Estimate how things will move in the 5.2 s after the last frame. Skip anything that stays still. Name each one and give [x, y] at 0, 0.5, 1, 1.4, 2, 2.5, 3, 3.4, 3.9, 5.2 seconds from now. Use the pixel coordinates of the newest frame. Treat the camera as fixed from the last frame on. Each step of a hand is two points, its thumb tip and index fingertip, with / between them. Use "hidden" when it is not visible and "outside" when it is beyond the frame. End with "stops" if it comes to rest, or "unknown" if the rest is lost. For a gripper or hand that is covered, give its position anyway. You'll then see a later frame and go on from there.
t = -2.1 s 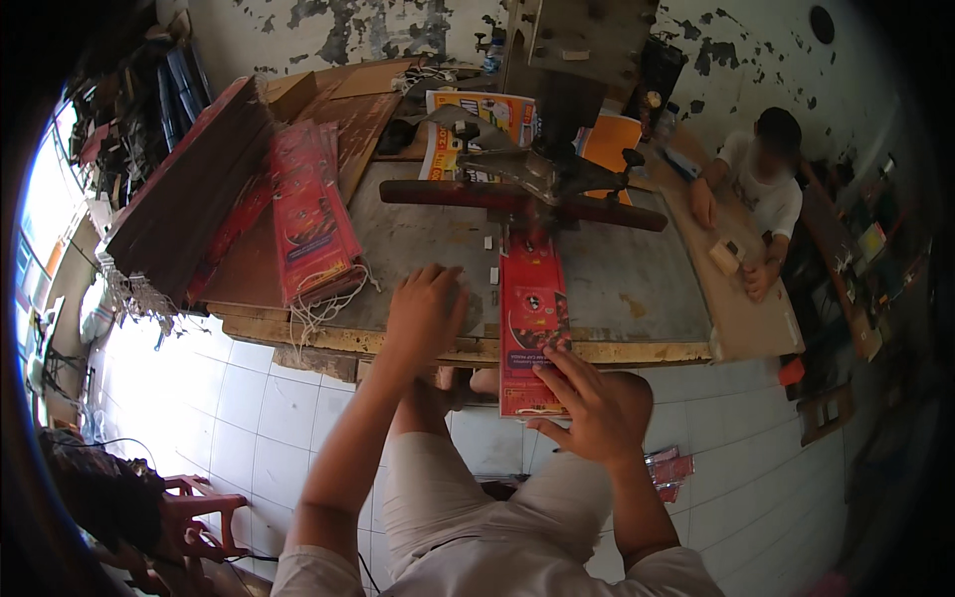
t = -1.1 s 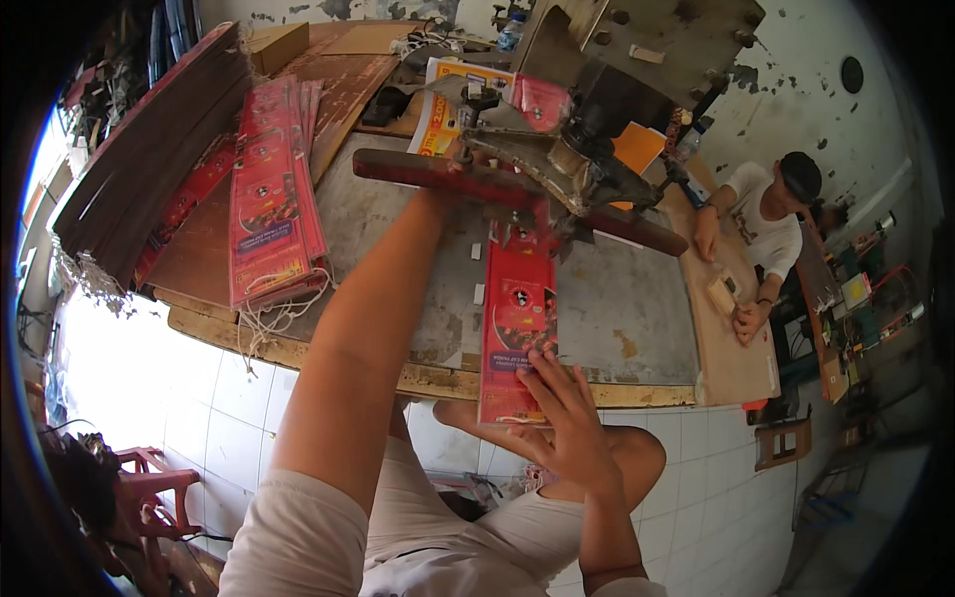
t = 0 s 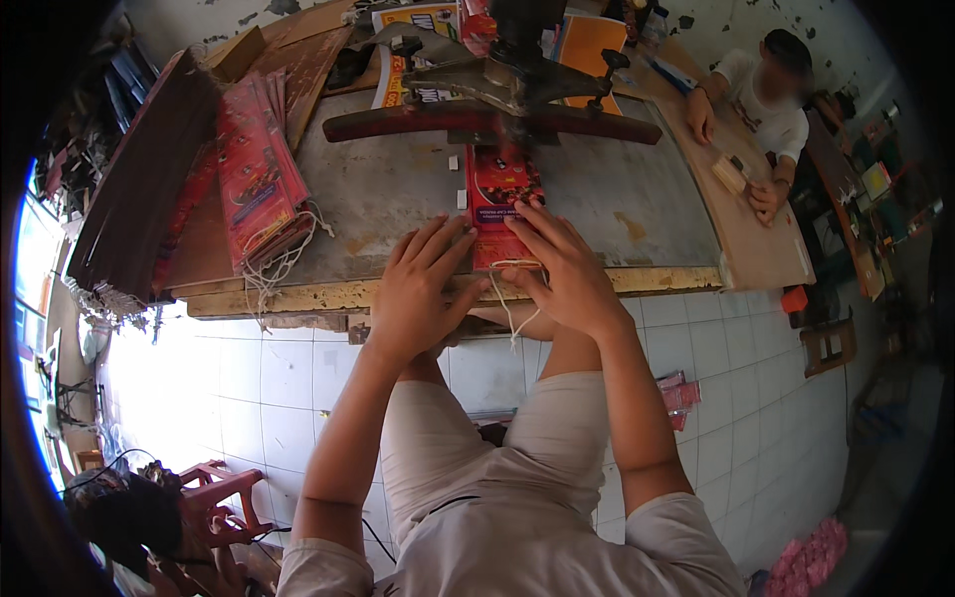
long red printed hanger strip: [504, 194] [504, 195] [507, 195] [511, 193] [513, 202] [509, 203] [503, 174] [509, 224] [512, 226] [511, 201]
small wooden block: [731, 175] [731, 175] [731, 175] [731, 175] [731, 175] [717, 175] [526, 238] [504, 185] [504, 180] [730, 168]
left hand: [480, 282]/[471, 233] [481, 282]/[475, 240] [482, 280]/[477, 239] [484, 279]/[479, 240] [487, 295]/[482, 244] [550, 324]/[539, 265] [545, 328]/[533, 275] [542, 326]/[537, 261] [543, 333]/[539, 268] [443, 327]/[417, 299]
right hand: [509, 275]/[512, 218] [506, 279]/[516, 224] [511, 277]/[518, 224] [513, 277]/[520, 223] [647, 210]/[652, 184] [718, 187]/[723, 168] [556, 296]/[542, 245] [520, 216]/[507, 176] [525, 218]/[519, 183] [727, 191]/[737, 177]

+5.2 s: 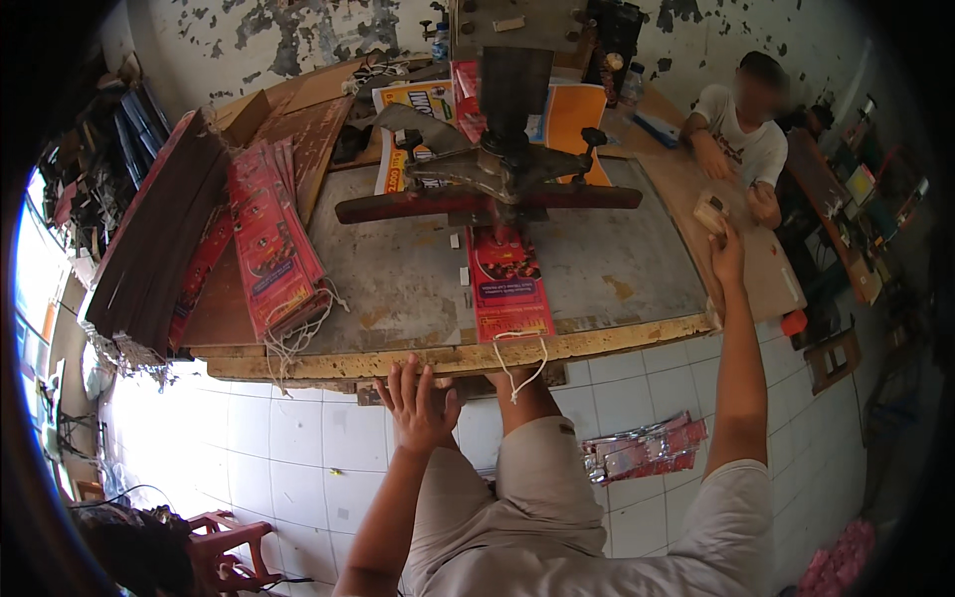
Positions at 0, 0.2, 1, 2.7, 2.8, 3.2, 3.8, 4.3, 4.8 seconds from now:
long red printed hanger strip: [506, 272] [506, 272] [503, 268] hidden [773, 461] [648, 448] [641, 458] stops
long red printed hanger strip: [272, 231] [272, 231] [272, 231] [265, 223] [259, 230] [250, 207] [373, 398] [605, 394] [524, 378]
left hand: [448, 390]/[424, 367] [446, 392]/[422, 369] [445, 389]/[424, 363] [288, 321]/[272, 294] [282, 318]/[273, 296] [258, 276]/[249, 265] [545, 573]/[576, 542] [542, 443]/[542, 386] [492, 384]/[485, 335]
right hand: [709, 233]/[718, 217] [708, 239]/[719, 221] [510, 348]/[510, 298] unknown

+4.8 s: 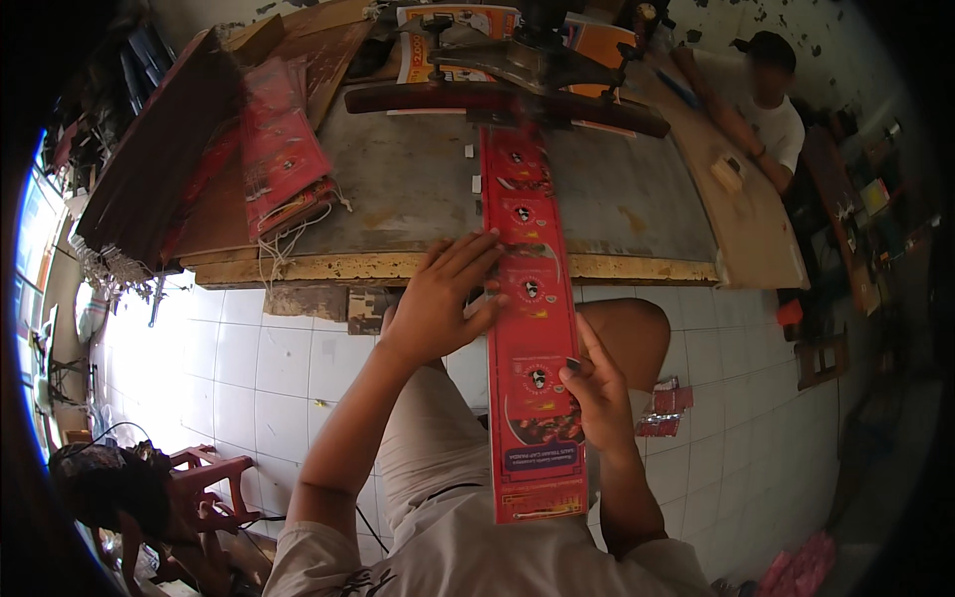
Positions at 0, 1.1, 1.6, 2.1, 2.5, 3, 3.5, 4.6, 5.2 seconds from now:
small wooden block: [728, 172] [728, 172] [728, 172] [726, 173] [704, 196] [534, 202] [516, 170] [495, 164] [522, 191]
right hand: [560, 367]/[577, 315] [561, 369]/[576, 318] [589, 348]/[593, 313] [713, 177]/[721, 159] [702, 218]/[701, 191] [547, 262]/[525, 222] [519, 203]/[502, 169] [526, 200]/[523, 170] [548, 257]/[558, 221]

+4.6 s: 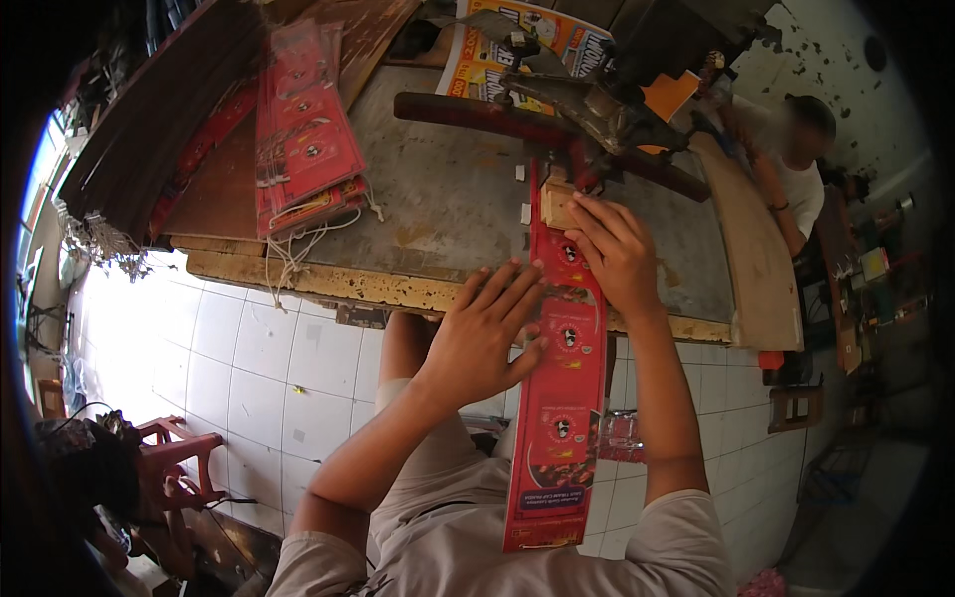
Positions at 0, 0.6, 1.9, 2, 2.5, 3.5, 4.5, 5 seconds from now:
small wooden block: [561, 204] [603, 250] [763, 235] stops
long red printed hanger strip: [566, 351] [557, 345] [550, 342] [550, 342] [550, 342] [560, 298] stops
left hand: [538, 338]/[538, 281] [516, 345]/[519, 283] [482, 341]/[488, 301] [482, 341]/[487, 301] [490, 345]/[490, 303] [524, 329]/[527, 276] [521, 326]/[527, 270] [520, 324]/[526, 267]
right hand: [569, 235]/[572, 205] [583, 301]/[600, 266] [742, 264]/[752, 252] [740, 264]/[748, 251] [714, 286]/[722, 269] [589, 359]/[596, 322] [585, 339]/[596, 305] [586, 338]/[597, 304]

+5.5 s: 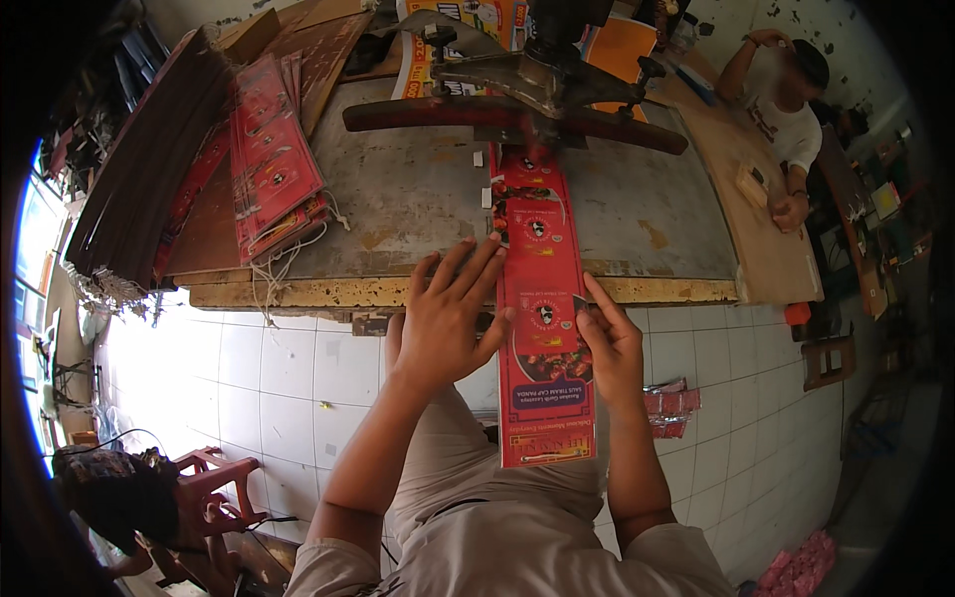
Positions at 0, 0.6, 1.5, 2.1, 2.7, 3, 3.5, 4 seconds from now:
small wooden block: [752, 184] [756, 186] [567, 249] [532, 191] [532, 184] stops
long red printed hanger strip: [540, 273] [544, 269] [536, 298] [539, 265] stops
right hand: [577, 314]/[586, 275] [741, 194]/[749, 174] [586, 308]/[573, 260] [543, 244]/[530, 204] [537, 218]/[522, 181] [535, 221]/[522, 185] [539, 220]/[534, 187] [541, 213]/[545, 184]

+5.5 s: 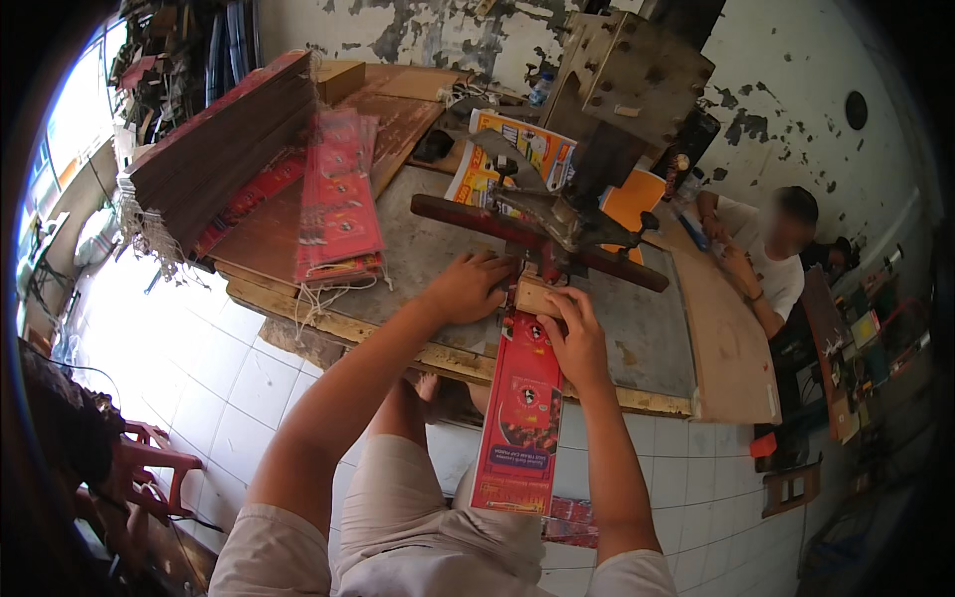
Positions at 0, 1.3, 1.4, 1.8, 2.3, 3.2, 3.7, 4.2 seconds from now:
small wooden block: [539, 296] [731, 321] stops
long red printed hanger strip: [531, 358] [530, 365] [530, 365] [530, 365] [530, 365] [537, 327] stops
left hand: [497, 294]/[512, 264] [445, 389]/[438, 366] [445, 389]/[438, 366] [444, 389]/[437, 365] [446, 391]/[443, 364] [497, 399]/[502, 366] [489, 383]/[503, 342] [490, 381]/[504, 338]
right hand: [542, 317]/[551, 297] [717, 353]/[724, 345] [718, 353]/[722, 347] [716, 352]/[720, 346] [711, 362]/[716, 353] [542, 436]/[560, 399] [542, 409]/[562, 373] [545, 407]/[564, 373]

